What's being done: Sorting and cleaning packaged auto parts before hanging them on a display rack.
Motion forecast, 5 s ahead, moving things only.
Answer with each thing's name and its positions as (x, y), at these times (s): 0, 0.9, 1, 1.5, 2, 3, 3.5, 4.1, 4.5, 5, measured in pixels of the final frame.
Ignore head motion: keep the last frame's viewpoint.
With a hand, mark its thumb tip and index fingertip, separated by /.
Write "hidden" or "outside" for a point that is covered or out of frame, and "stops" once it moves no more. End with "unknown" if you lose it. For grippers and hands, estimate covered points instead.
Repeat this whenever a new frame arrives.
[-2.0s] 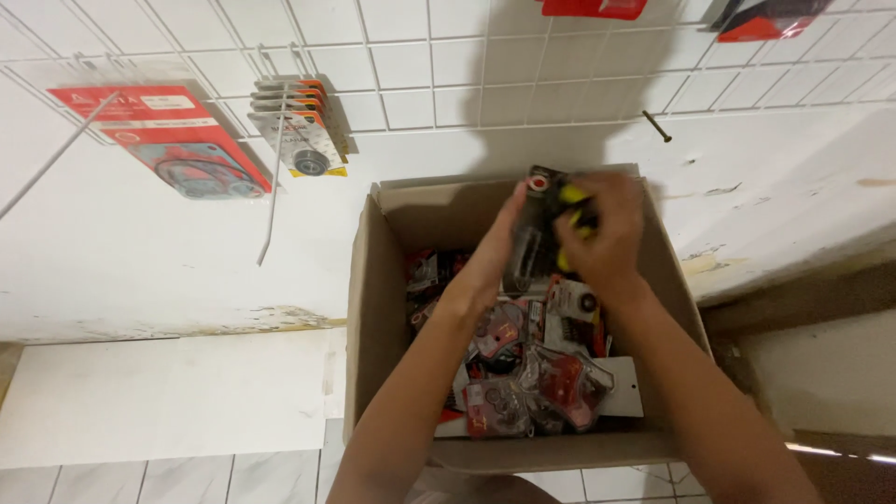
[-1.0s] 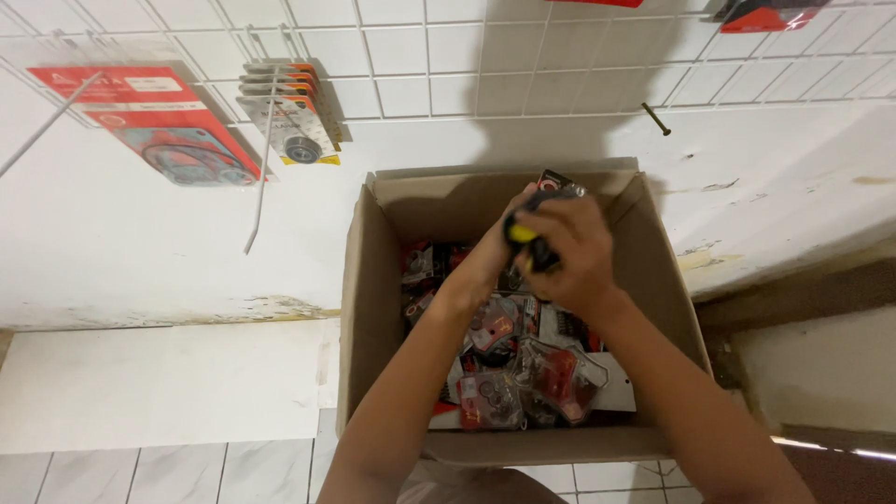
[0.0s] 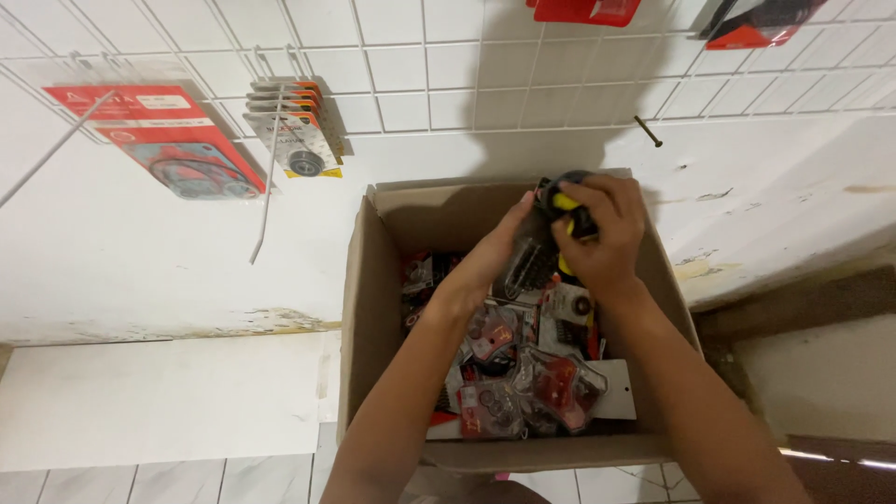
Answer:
blister-packed auto part with white card back: (533, 245) (479, 203) (517, 219) (468, 196) (489, 201) (491, 212) (479, 210) (503, 210) (504, 217) (519, 245)
dark gray and yellow cleaning cloth: (568, 216) (538, 243) (559, 226) (489, 278) (495, 258) (501, 259) (497, 268) (496, 271) (491, 277) (541, 239)
left hand: (533, 185)/(535, 190) (428, 167)/(494, 169) (474, 168)/(504, 190) (415, 173)/(472, 167) (446, 176)/(493, 165) (468, 174)/(499, 186) (455, 147)/(484, 162) (460, 168)/(519, 181) (472, 166)/(519, 185) (526, 184)/(523, 185)
right hand: (558, 209)/(561, 184) (524, 239)/(530, 216) (550, 219)/(553, 194) (483, 282)/(477, 257) (493, 282)/(484, 255) (498, 272)/(486, 261) (483, 291)/(484, 265) (491, 296)/(484, 271) (473, 284)/(477, 267) (524, 234)/(539, 211)

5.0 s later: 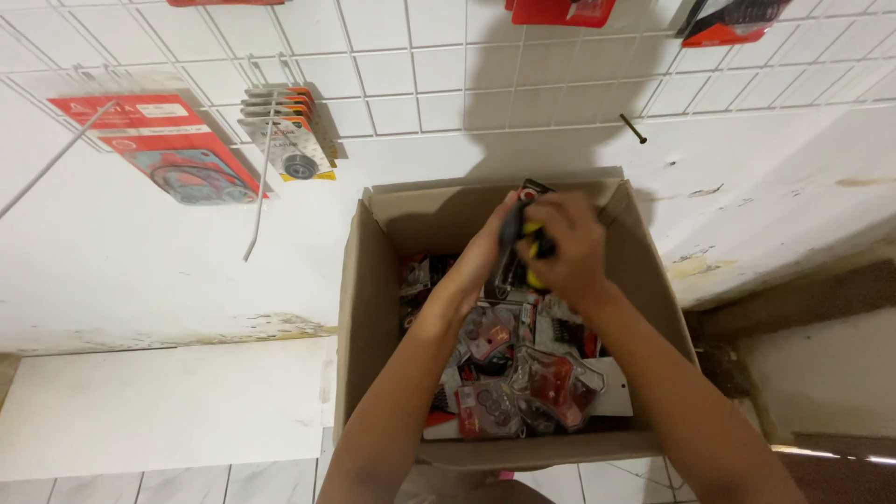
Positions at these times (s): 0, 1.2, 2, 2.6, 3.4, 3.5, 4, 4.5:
blister-packed auto part with white card back: (511, 246) (520, 248) (530, 253) (527, 257) (523, 266) (527, 255) (499, 215) (444, 201)
dark gray and yellow cleaning cloth: (532, 241) (546, 241) (556, 232) (550, 235) (546, 235) (553, 230) (545, 243) (509, 274)
left hand: (516, 186)/(515, 188) (526, 191)/(524, 187) (520, 208)/(513, 199) (537, 202)/(529, 188) (532, 202)/(532, 187) (524, 205)/(517, 197) (467, 156)/(467, 170) (381, 164)/(437, 145)
right hand: (516, 236)/(530, 213) (535, 226)/(544, 215) (548, 218)/(555, 209) (540, 223)/(548, 218) (528, 227)/(533, 218) (541, 212)/(548, 206) (529, 217)/(540, 212) (490, 252)/(499, 242)

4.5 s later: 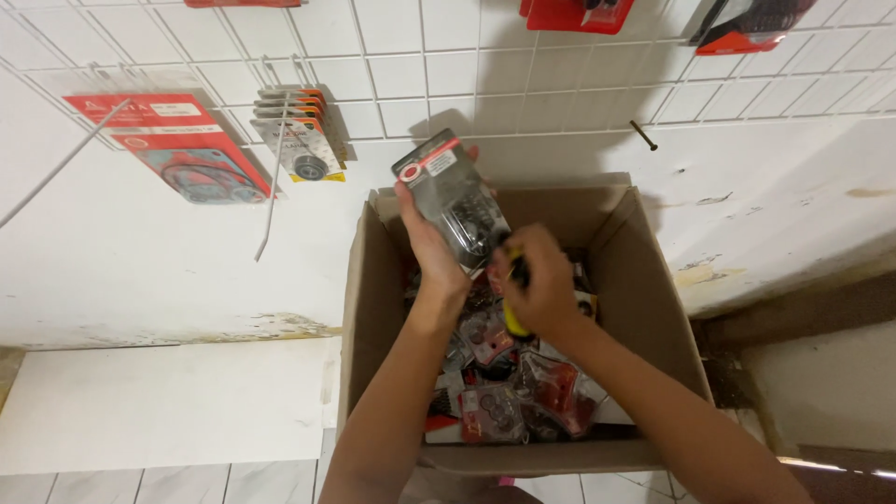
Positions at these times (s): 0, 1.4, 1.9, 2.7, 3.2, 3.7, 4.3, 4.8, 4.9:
blister-packed auto part with white card back: (452, 203) (546, 251) (545, 254) (542, 253) (543, 263) (537, 244) (539, 255) (546, 254) (533, 255)
dark gray and yellow cleaning cloth: (517, 277) (580, 234) (585, 226) (590, 215) (578, 234) (537, 259) (581, 219) (591, 215) (555, 253)
left hand: (389, 165)/(445, 147) (541, 197)/(542, 227) (543, 197)/(538, 204) (535, 196)/(526, 207) (548, 204)/(541, 208) (529, 201)/(532, 205) (538, 202)/(534, 203) (548, 201)/(541, 206) (547, 181)/(548, 203)
right hand: (498, 255)/(506, 245) (567, 204)/(578, 206) (570, 200)/(578, 204) (577, 194)/(589, 192) (561, 206)/(572, 210) (515, 242)/(526, 238) (569, 192)/(581, 193) (578, 189)/(588, 192) (533, 231)/(545, 229)

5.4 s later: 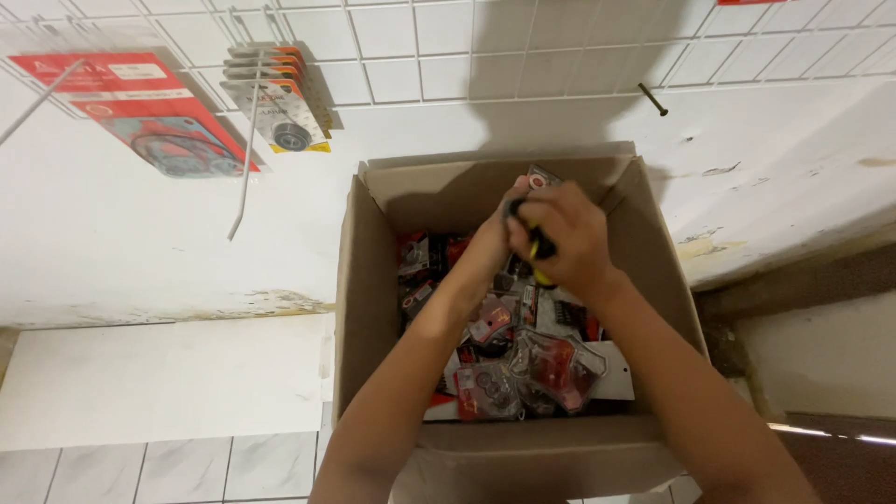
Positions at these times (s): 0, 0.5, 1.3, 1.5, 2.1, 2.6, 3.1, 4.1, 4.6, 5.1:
blister-packed auto part with white card back: (526, 227) (534, 243) (520, 243) (542, 242) (532, 212) (500, 217) (508, 198) (538, 185) (545, 184) (522, 187)
dark gray and yellow cleaning cloth: (533, 238) (565, 205) (538, 230) (585, 190) (589, 206) (526, 230) (509, 247) (524, 245) (522, 233) (502, 251)
left hand: (518, 171)/(528, 186) (535, 187)/(533, 189) (529, 188)/(537, 192) (549, 187)/(539, 191) (534, 178)/(530, 173) (493, 165)/(511, 172) (485, 171)/(507, 193) (516, 170)/(531, 183) (507, 177)/(527, 193) (489, 175)/(513, 176)
right hand: (510, 217)/(519, 213) (550, 179)/(562, 176) (516, 205)/(530, 201) (575, 163)/(585, 165) (586, 134)/(582, 146) (505, 212)/(521, 200) (497, 250)/(496, 220) (505, 253)/(514, 226) (500, 278)/(498, 245) (483, 287)/(479, 259)

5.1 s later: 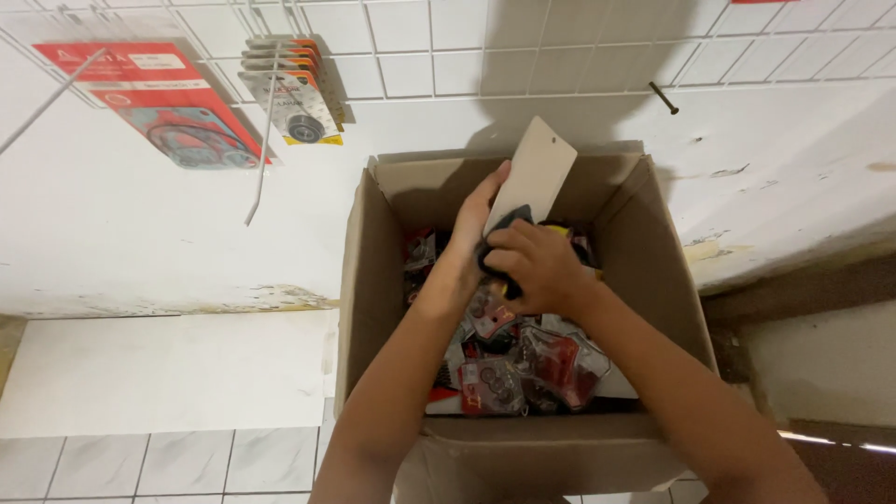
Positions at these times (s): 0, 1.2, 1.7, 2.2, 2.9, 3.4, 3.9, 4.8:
blister-packed auto part with white card back: (529, 185) (527, 207) (525, 203) (530, 201) (527, 196) (542, 191) (537, 203) (519, 170)
dark gray and yellow cleaning cloth: (508, 248) (562, 184) (545, 174) (571, 167) (551, 179) (588, 152) (576, 173) (546, 198)
left hand: (497, 171)/(520, 173) (535, 200)/(533, 169) (506, 138)/(514, 158) (510, 164)/(532, 181) (528, 148)/(522, 166) (529, 163)/(555, 175) (526, 171)/(548, 180) (496, 142)/(513, 159)
right hand: (488, 283)/(485, 255) (582, 164)/(595, 136) (520, 195)/(546, 142) (557, 184)/(564, 139) (528, 205)/(537, 167) (574, 165)/(584, 128) (554, 194)/(566, 159) (527, 228)/(536, 189)

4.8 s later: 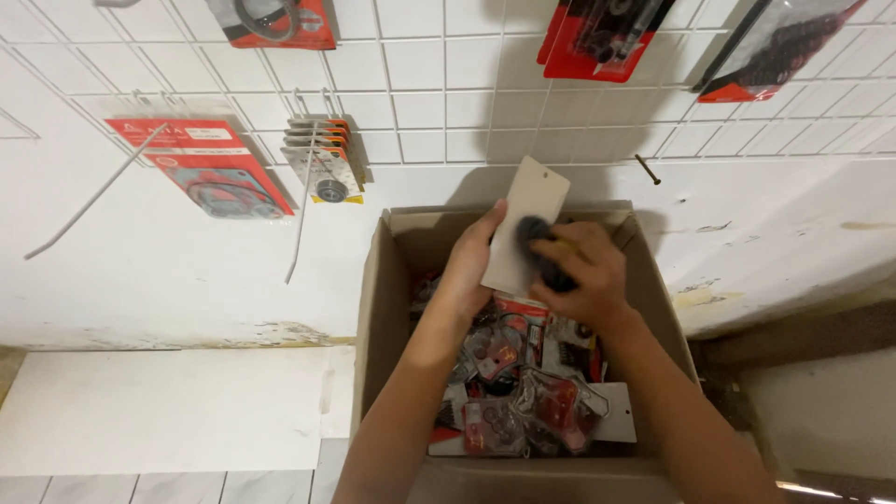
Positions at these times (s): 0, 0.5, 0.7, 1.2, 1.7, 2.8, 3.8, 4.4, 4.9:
blister-packed auto part with white card back: (521, 227) (509, 243) (504, 231) (502, 231) (492, 229) (505, 250) (506, 252) (507, 244) (494, 229)
dark gray and yellow cleaning cloth: (545, 252) (542, 239) (510, 297) (514, 276) (506, 264) (547, 221) (560, 215) (555, 210) (491, 260)
left hand: (500, 202)/(515, 216) (493, 212)/(499, 218) (478, 207)/(485, 216) (471, 201)/(492, 217) (459, 198)/(481, 213) (507, 207)/(500, 222) (489, 216)/(494, 226) (494, 207)/(499, 219) (473, 203)/(485, 223)
right hand: (527, 279)/(536, 244) (527, 261)/(536, 228) (500, 327)/(494, 302) (507, 307)/(503, 280) (498, 294)/(495, 263) (535, 235)/(544, 211) (544, 230)/(546, 184) (545, 213)/(538, 194) (482, 283)/(478, 267)

